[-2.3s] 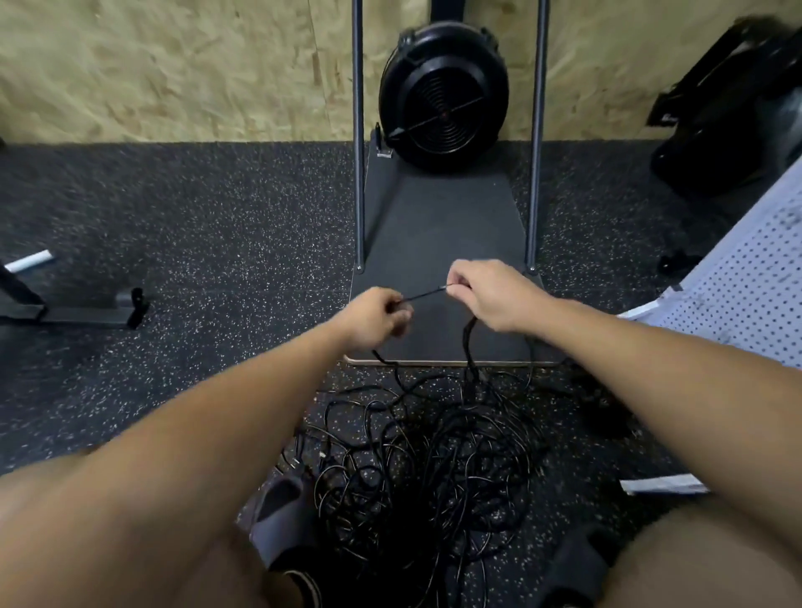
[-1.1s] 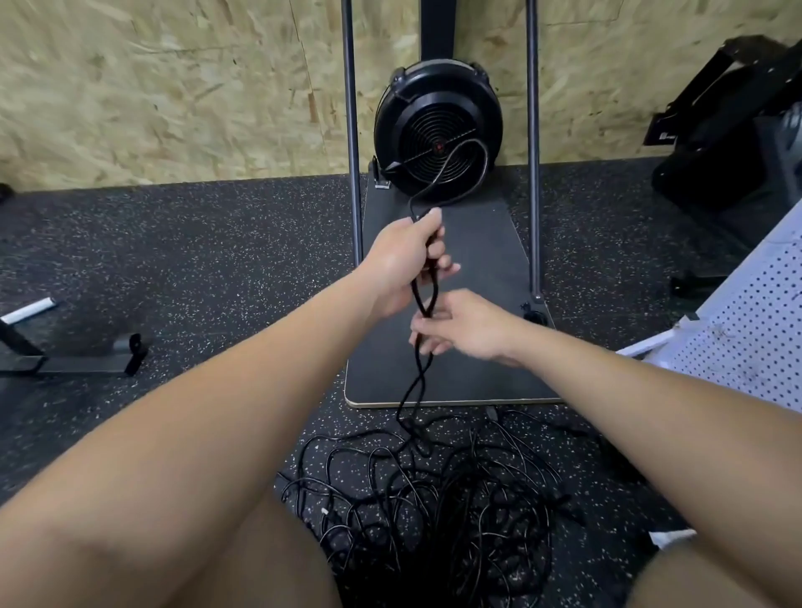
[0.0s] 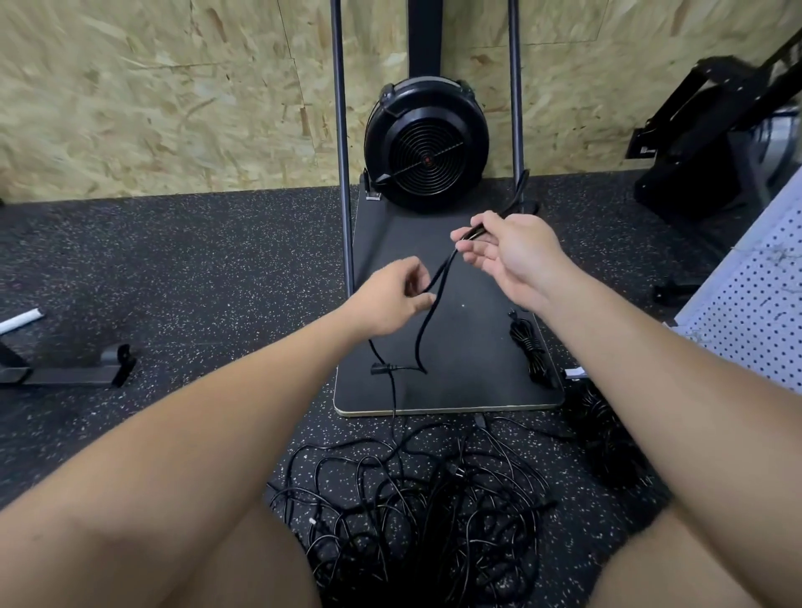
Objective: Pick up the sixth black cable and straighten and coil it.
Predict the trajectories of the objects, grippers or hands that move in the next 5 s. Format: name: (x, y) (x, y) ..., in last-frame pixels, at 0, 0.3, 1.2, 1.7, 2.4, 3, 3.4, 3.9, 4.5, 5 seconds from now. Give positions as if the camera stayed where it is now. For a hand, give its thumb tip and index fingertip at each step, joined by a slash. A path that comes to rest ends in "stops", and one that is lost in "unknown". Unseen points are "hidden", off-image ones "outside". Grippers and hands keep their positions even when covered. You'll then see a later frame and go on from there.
black power cable: (445, 270) (447, 269) (441, 293) (435, 295) (426, 341) (455, 319) (433, 292) (431, 321) (430, 290) (391, 291)
left hand: (430, 300)/(420, 290) (434, 300)/(416, 293) (428, 292)/(433, 298) (417, 346)/(417, 350) (381, 318)/(374, 331) (454, 282)/(450, 308) (420, 252)/(432, 266) (459, 290)/(452, 322) (425, 252)/(427, 273) (388, 270)/(396, 269)
right hand: (489, 220)/(477, 227) (478, 228)/(472, 233) (442, 298)/(436, 272) (470, 279)/(465, 290) (486, 342)/(490, 344) (458, 282)/(458, 289) (461, 376)/(458, 380) (447, 315)/(462, 294) (462, 395)/(455, 350) (445, 329)/(456, 345)

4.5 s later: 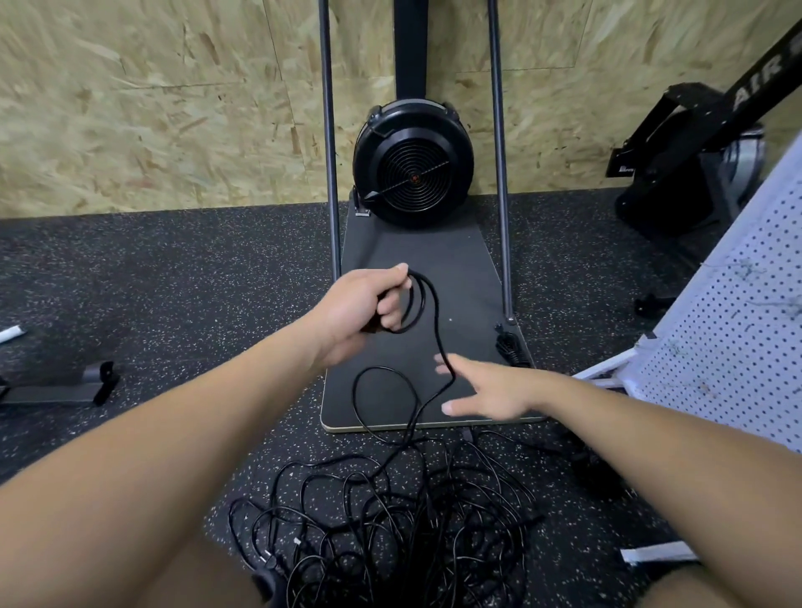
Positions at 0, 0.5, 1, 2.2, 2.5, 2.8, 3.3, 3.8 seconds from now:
black power cable: (411, 305) (374, 306) (423, 333) (395, 305) (424, 332) (416, 315) (401, 284) (395, 304)
left hand: (406, 268)/(407, 289) (371, 285)/(379, 285) (436, 292)/(434, 318) (404, 288)/(410, 301) (437, 295)/(427, 321) (424, 291)/(418, 307) (396, 255)/(395, 269) (401, 293)/(396, 302)
right hand: (445, 409)/(439, 363) (427, 342)/(438, 358) (430, 311)/(440, 292) (390, 365)/(409, 378) (421, 318)/(446, 290) (442, 358)/(451, 328) (443, 340)/(443, 353) (414, 344)/(409, 339)

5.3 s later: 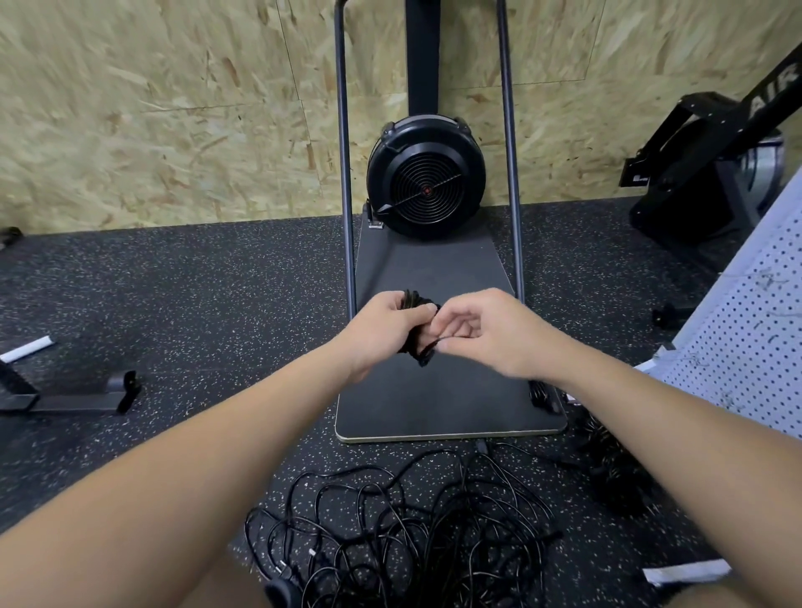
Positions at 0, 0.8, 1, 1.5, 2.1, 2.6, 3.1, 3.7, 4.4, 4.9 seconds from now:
black power cable: (419, 328) (422, 322) (412, 315) (423, 322) (420, 317) (458, 356) (459, 349) (449, 330) (430, 335) (410, 341)
left hand: (434, 312)/(432, 327) (433, 302)/(422, 320) (419, 302)/(411, 313) (436, 302)/(431, 329) (443, 344)/(441, 324) (464, 357)/(459, 352) (449, 333)/(431, 346) (445, 315)/(446, 325) (432, 317)/(428, 323) (409, 330)/(404, 329)
right hand: (441, 349)/(437, 338) (465, 361)/(475, 361) (467, 352)/(482, 378) (435, 342)/(440, 344) (455, 316)/(444, 321) (472, 336)/(467, 340) (464, 330)/(462, 338) (458, 304)/(470, 317) (482, 267)/(482, 294) (484, 336)/(502, 346)

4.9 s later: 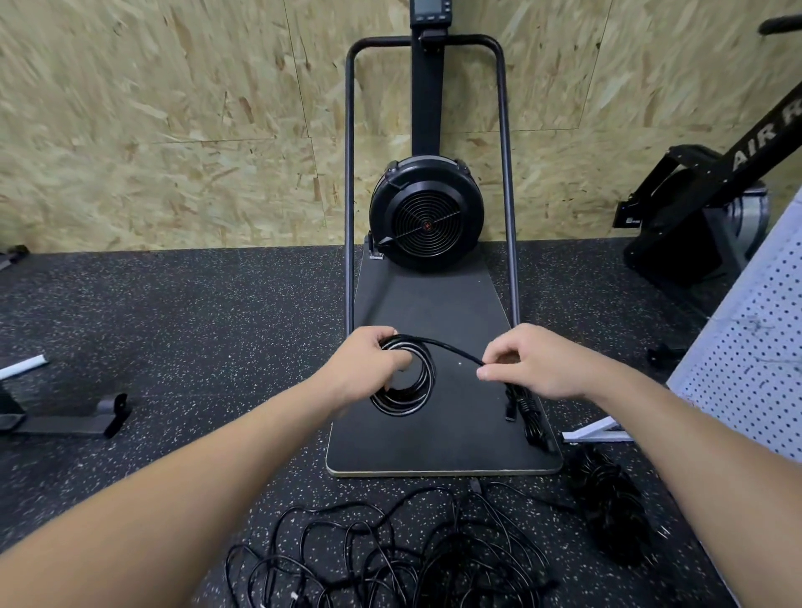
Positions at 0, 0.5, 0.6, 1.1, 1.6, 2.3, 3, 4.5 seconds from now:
black power cable: (403, 375) (418, 388) (423, 389) (423, 397) (424, 399) (406, 385) (418, 380) (444, 376)
left hand: (403, 364)/(398, 363) (427, 362)/(426, 355) (438, 333)/(425, 356) (428, 321)/(431, 358) (428, 326)/(421, 336) (432, 344)/(411, 355) (437, 348)/(406, 370) (454, 343)/(444, 353)
right hand: (477, 373)/(494, 384) (495, 363)/(500, 370) (482, 354)/(485, 365) (458, 356)/(452, 350) (430, 334)/(421, 367) (468, 370)/(444, 362) (504, 333)/(489, 333) (454, 348)/(451, 359)

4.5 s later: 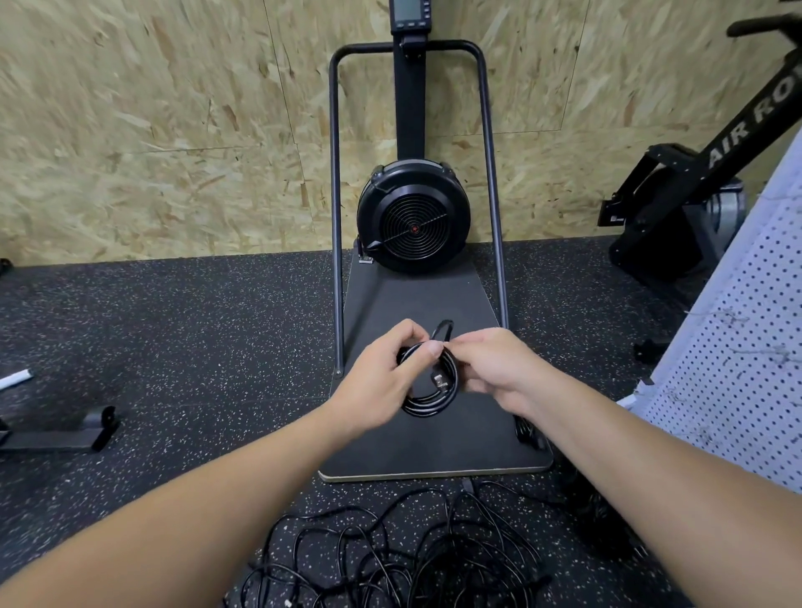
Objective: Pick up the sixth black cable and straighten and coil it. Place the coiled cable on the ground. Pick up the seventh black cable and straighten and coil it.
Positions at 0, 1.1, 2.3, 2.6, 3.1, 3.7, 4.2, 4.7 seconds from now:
black power cable: (429, 377) (408, 370) (474, 361) (523, 332) (610, 422) (616, 538) (617, 544) (636, 568)
left hand: (436, 345)/(427, 354) (412, 331)/(412, 346) (465, 343)/(456, 345) (519, 335)/(515, 329) (602, 424)/(595, 406) (608, 535)/(600, 527) (603, 536)/(596, 519) (502, 441)/(504, 439)
right hand: (438, 349)/(436, 361) (471, 355)/(448, 354) (492, 304)/(481, 339) (549, 268)/(529, 320) (640, 413)/(620, 424) (638, 523)/(639, 521) (628, 524)/(636, 516) (516, 440)/(523, 444)

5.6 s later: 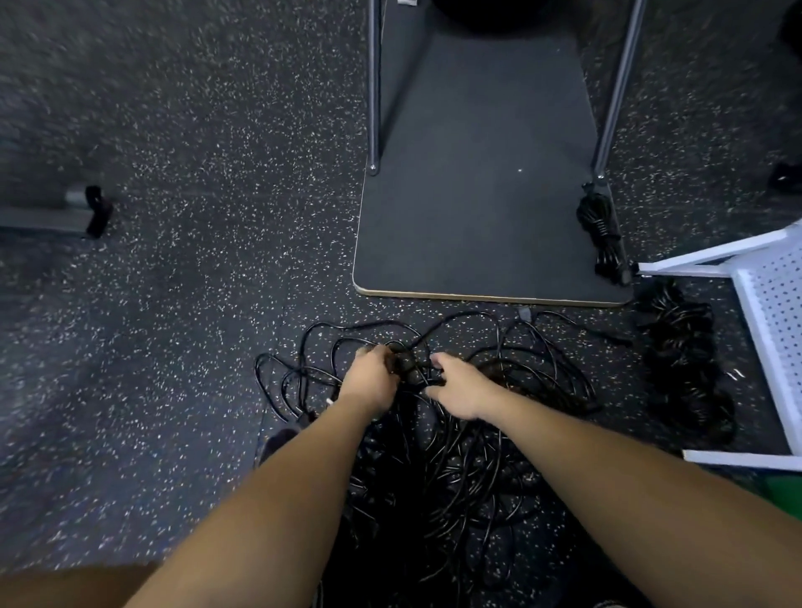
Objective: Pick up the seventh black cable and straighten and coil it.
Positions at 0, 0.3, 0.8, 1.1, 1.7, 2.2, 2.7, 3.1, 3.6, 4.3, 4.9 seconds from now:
black power cable: (411, 370) (404, 363) (434, 297) (511, 229) (621, 131) (551, 102) (530, 95) (668, 93) (661, 82) (633, 129) (568, 146)
left hand: (392, 377)/(392, 359) (384, 368)/(391, 356) (404, 297)/(412, 278) (462, 213)/(466, 212) (598, 262)/(595, 267) (563, 74)/(578, 112) (515, 19)/(548, 41) (695, 33)/(685, 96) (656, 58)/(674, 97) (591, 211)/(623, 167) (578, 43)/(580, 45)
right hand: (426, 389)/(430, 353) (425, 381)/(427, 344) (451, 297)/(452, 315) (546, 178)/(535, 213) outside (619, 58)/(583, 99) (537, 181)/(517, 191) outside outside (674, 62)/(646, 64) (605, 167)/(573, 129)

